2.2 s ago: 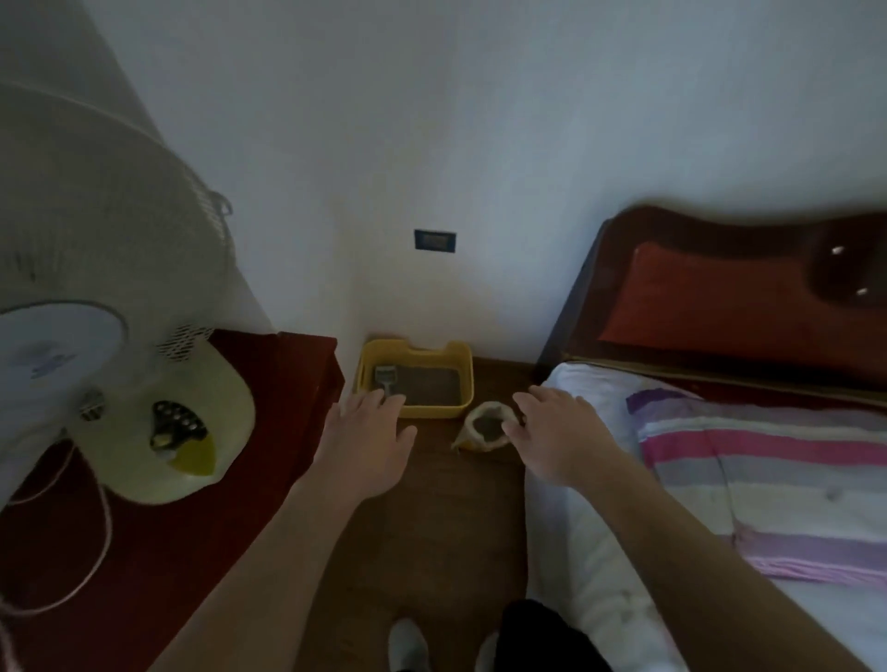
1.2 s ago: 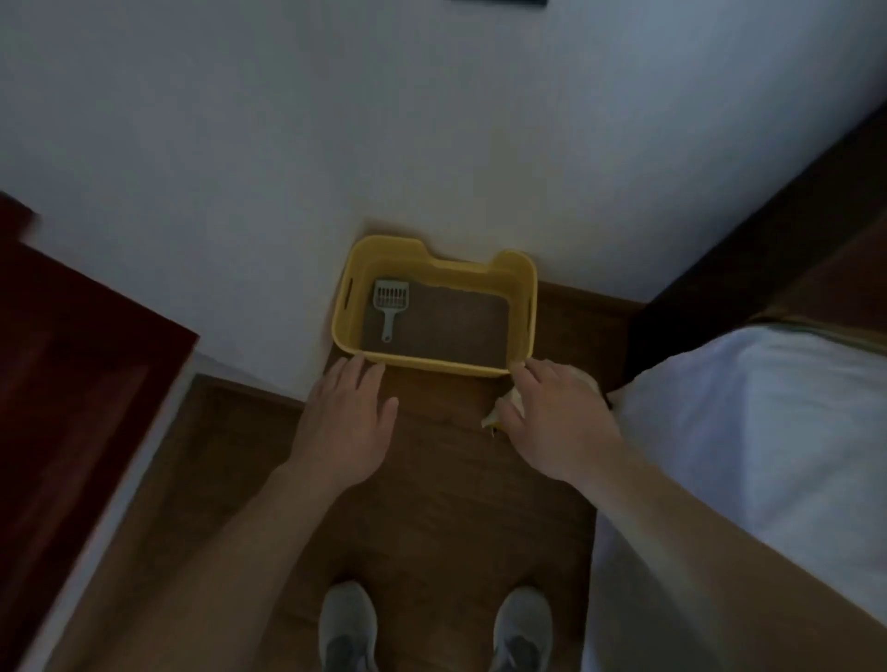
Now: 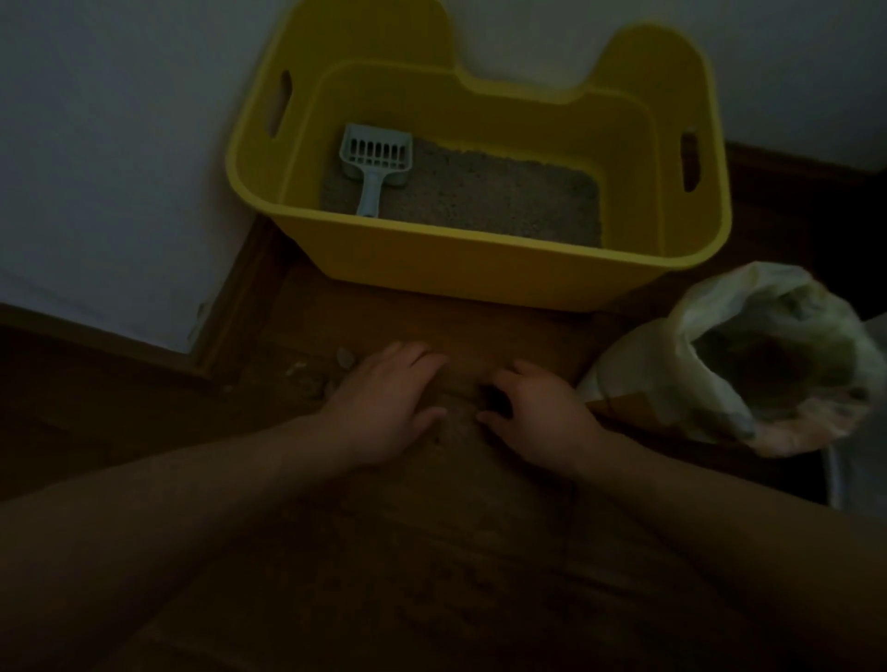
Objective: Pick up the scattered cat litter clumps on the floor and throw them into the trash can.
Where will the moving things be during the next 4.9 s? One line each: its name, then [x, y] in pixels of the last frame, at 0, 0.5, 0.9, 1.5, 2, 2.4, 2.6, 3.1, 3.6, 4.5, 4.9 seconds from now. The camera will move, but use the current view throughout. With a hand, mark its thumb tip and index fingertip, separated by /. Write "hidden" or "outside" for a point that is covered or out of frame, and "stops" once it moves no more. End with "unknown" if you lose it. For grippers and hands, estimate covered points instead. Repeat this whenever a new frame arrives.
bunch of gray cat litter clumps: [337, 374] [337, 374] [317, 386] [327, 387] [319, 366] [338, 355] [341, 353] [345, 347] [422, 361] hidden hidden
small bunch of gray cat litter clumps: hidden [378, 381] [376, 379] [374, 372] [376, 360] [389, 356] [392, 357] [404, 350] [503, 395] hidden hidden
left hand: [449, 404]/[448, 347] [361, 389]/[354, 336] [321, 401]/[319, 360] [334, 405]/[346, 364] [325, 378]/[329, 362] [345, 368]/[352, 349] [346, 368]/[355, 348] [357, 364]/[357, 340] [438, 380]/[426, 353] unknown
right hand: [477, 415]/[485, 388] [415, 387]/[416, 369] [374, 387]/[368, 357] [374, 379]/[366, 361] [372, 369]/[366, 347] [383, 360]/[378, 343] [389, 361]/[382, 346] [398, 356]/[393, 337] [488, 396]/[486, 363] unknown

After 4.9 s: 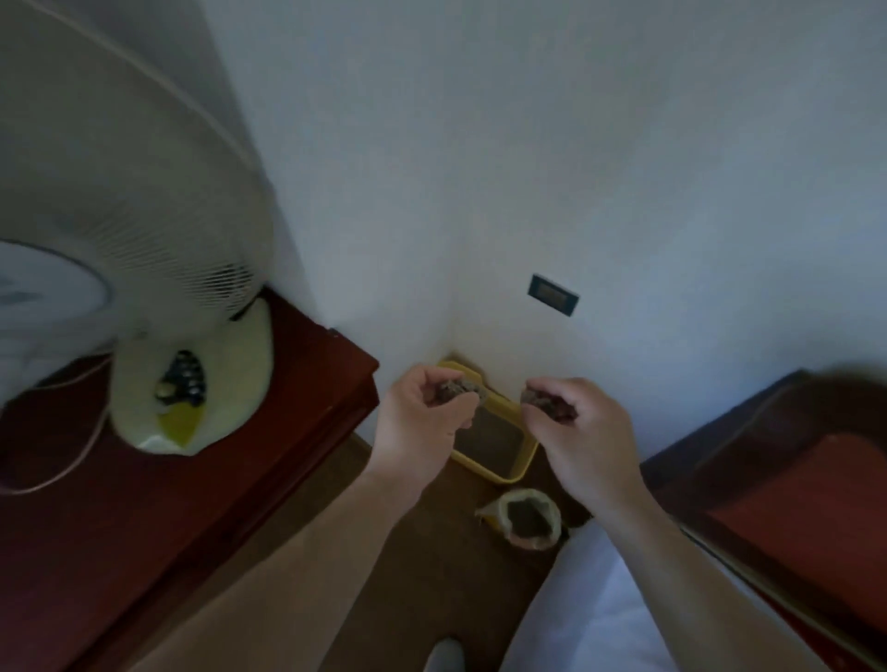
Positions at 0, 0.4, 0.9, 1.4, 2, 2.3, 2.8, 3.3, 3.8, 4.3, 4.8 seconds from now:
bunch of gray cat litter clumps: [457, 389] [132, 497] outside hidden hidden hidden hidden hidden hidden hidden hidden
small bunch of gray cat litter clumps: [543, 402] [314, 452] outside hidden hidden hidden hidden hidden hidden hidden hidden
left hand: [473, 395]/[461, 378] [150, 503]/[134, 483] outside unknown
right hand: [521, 405]/[521, 382] [283, 465]/[283, 436] outside unknown

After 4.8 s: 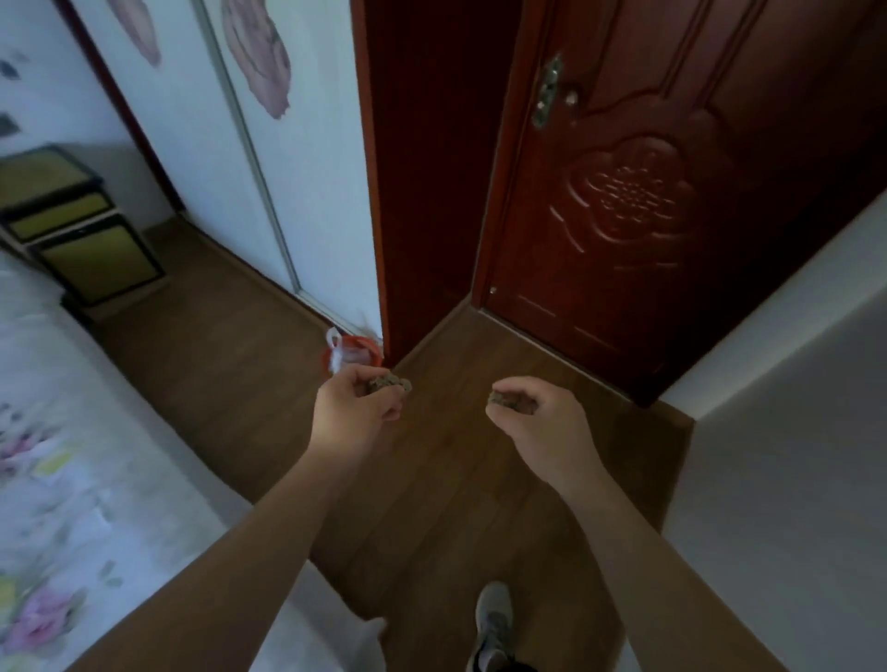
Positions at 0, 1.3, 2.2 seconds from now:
bunch of gray cat litter clumps: [388, 382] [322, 296] hidden
small bunch of gray cat litter clumps: [506, 399] [356, 290] hidden
left hand: [401, 391]/[391, 380] [329, 296]/[324, 296] [344, 342]/[333, 339]
right hand: [488, 407]/[490, 387] [352, 295]/[349, 290] [346, 335]/[344, 332]

